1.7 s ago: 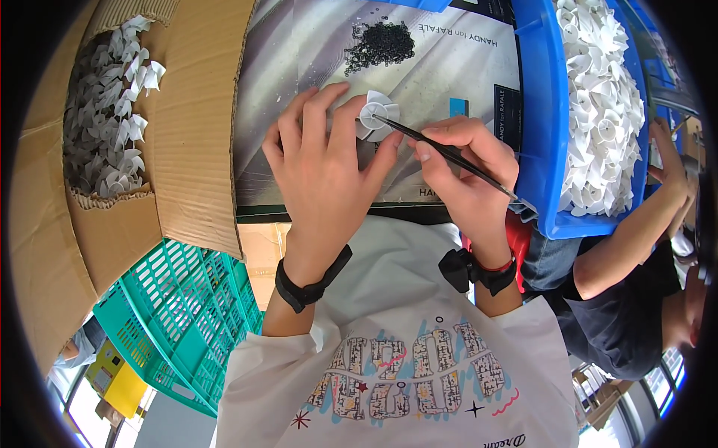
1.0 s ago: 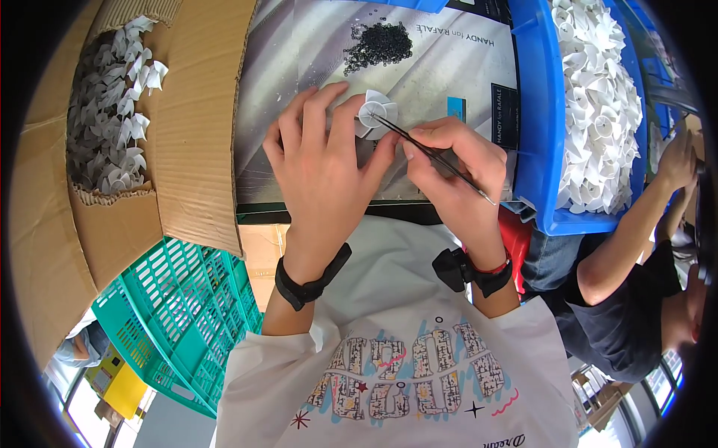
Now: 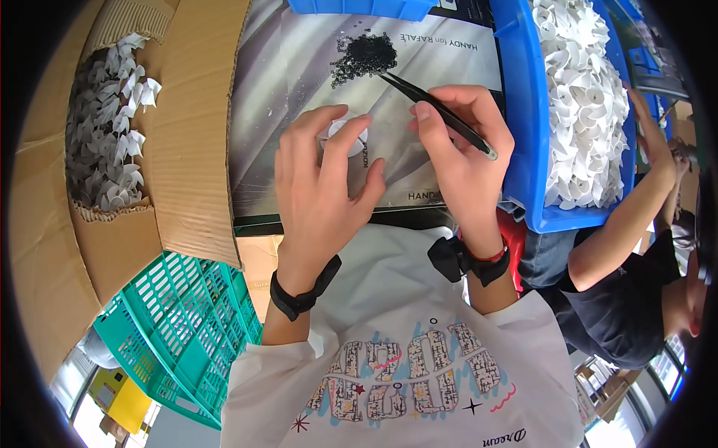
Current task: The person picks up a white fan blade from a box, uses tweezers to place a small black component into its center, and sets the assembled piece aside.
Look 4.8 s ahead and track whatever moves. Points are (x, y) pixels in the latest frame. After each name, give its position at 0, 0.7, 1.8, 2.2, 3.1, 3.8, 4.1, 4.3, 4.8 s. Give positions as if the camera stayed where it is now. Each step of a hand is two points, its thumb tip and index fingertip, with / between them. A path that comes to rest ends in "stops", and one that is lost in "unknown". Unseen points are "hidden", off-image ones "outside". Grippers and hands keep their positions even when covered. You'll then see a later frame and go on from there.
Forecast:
black tweezers: (441, 110) (433, 112) (418, 159) (418, 159) (416, 161) (418, 161) (423, 162) stops
white plastic fan blade: (347, 136) (351, 133) (353, 124) stops
left hand: (369, 161)/(366, 119) (364, 153)/(350, 112) (361, 152)/(344, 109) (361, 152)/(344, 110) (361, 152)/(346, 111) (360, 149)/(350, 120) (359, 149)/(350, 122) stops
right hand: (420, 112)/(427, 100) (418, 116)/(423, 106) (408, 167)/(411, 152) stops

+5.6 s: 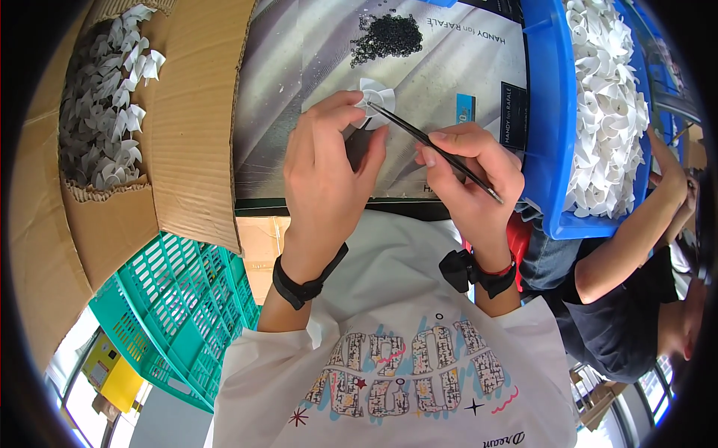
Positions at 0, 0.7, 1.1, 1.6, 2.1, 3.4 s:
black tweezers: (439, 148) (641, 228) (505, 213) (458, 138) (454, 135) (474, 97)
white plastic fan blade: (510, 103) (636, 135) hidden hidden hidden hidden
white plastic fan blade: hidden hidden hidden hidden (169, 55) (363, 113)
right hand: (426, 155)/(432, 138) (622, 242)/(635, 248) (493, 210)/(521, 198) (443, 146)/(454, 134) (442, 143)/(453, 133) (460, 96)/(458, 87)

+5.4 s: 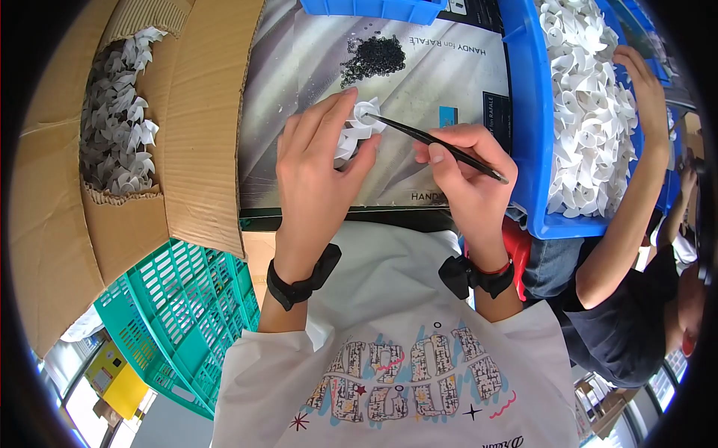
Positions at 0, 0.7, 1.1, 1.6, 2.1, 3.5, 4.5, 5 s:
black tweezers: (440, 143) (436, 144) (433, 144) (436, 144) (461, 162) (451, 106) (437, 141) (436, 142)
white plastic fan blade: hidden (365, 117) (364, 117) (364, 118) (396, 106) hidden hidden hidden
white plastic fan blade: hidden (345, 144) (345, 144) (344, 145) (339, 143) (297, 144) (364, 114) (364, 114)
right hand: (430, 150)/(430, 137) (425, 149)/(425, 136) (420, 149)/(420, 137) (426, 151)/(426, 138) (457, 172)/(465, 153) (436, 104)/(434, 97) (427, 146)/(427, 135) (424, 147)/(428, 134)

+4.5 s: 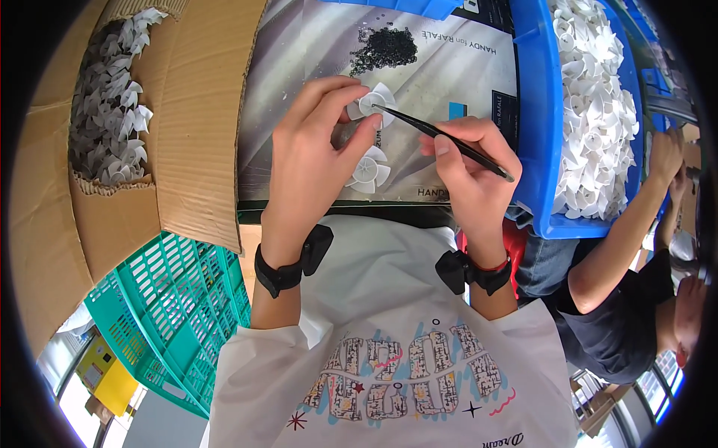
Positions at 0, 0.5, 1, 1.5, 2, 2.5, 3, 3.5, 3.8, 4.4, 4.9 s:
black tweezers: (445, 137) (445, 138) (445, 137) (447, 137) (451, 139) (442, 138) (436, 143) (427, 146) (560, 235) (491, 209) (418, 111)
white plastic fan blade: (371, 105) (372, 106) (374, 106) (375, 105) (375, 105) (373, 106) (372, 105) (369, 106) (508, 122) hidden hidden
left hand: (371, 121)/(364, 92) (371, 121)/(364, 92) (370, 123)/(370, 98) (369, 124)/(368, 106) (370, 124)/(367, 108) (371, 122)/(366, 101) (372, 122)/(365, 101) (370, 123)/(358, 94) (386, 173)/(376, 146) (394, 168)/(388, 144) (371, 170)/(373, 132)
right hand: (435, 142)/(436, 131) (432, 143)/(436, 130) (431, 143)/(435, 130) (432, 144)/(438, 131) (436, 143)/(438, 130) (431, 144)/(433, 128) (430, 148)/(429, 135) (418, 149)/(422, 134) (537, 222)/(565, 214) (483, 203)/(503, 184) (399, 113)/(401, 101)

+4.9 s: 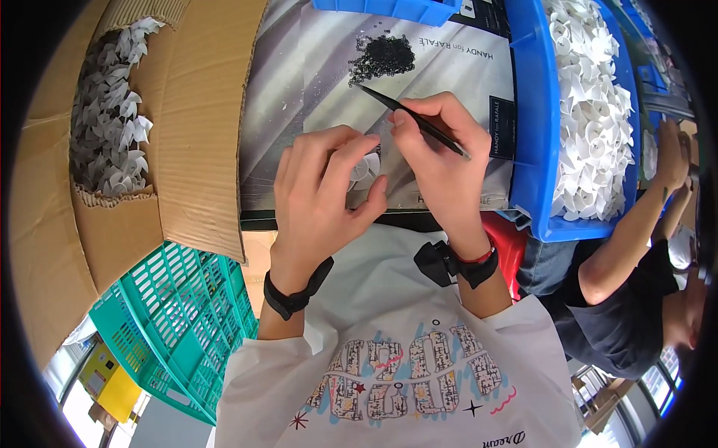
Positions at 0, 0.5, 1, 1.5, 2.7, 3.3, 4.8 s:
black tweezers: (417, 119) (417, 117) (434, 145) (428, 170) (437, 170) (428, 170) (425, 173)
white plastic fan blade: (365, 168) (366, 165) (357, 142) (358, 137) stops
left hand: (372, 178)/(374, 141) (353, 182)/(374, 137) (357, 157)/(351, 118) (361, 152)/(353, 130) (361, 151)/(360, 138) (361, 154)/(355, 140) (363, 149)/(345, 152)
right hand: (398, 121)/(400, 109) (400, 121)/(402, 109) (426, 151)/(427, 139) (420, 177)/(420, 162) (425, 174)/(430, 162) (420, 175)/(421, 161) (417, 180)/(419, 164)

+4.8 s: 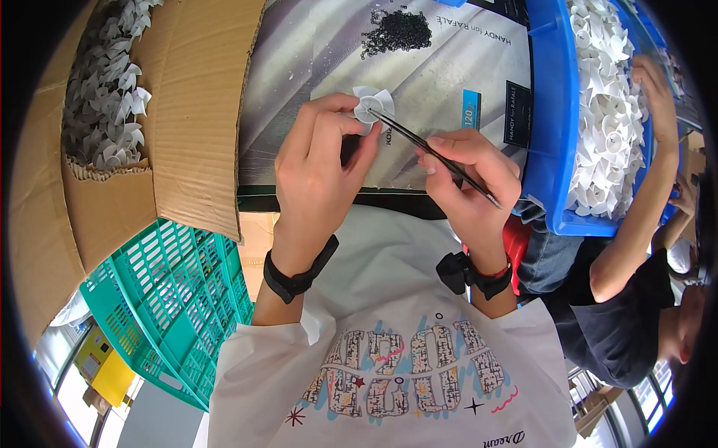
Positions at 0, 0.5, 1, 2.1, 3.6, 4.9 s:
black tweezers: (438, 155) (439, 157) (437, 155) (436, 156) (438, 154) (664, 192)
left hand: (372, 126)/(353, 127) (370, 130)/(367, 109) (371, 128)/(365, 108) (368, 130)/(367, 109) (371, 125)/(356, 100) (348, 128)/(326, 83)
right hand: (428, 162)/(432, 144) (428, 162)/(432, 144) (428, 163)/(432, 143) (423, 163)/(431, 144) (431, 160)/(435, 145) (658, 186)/(664, 179)

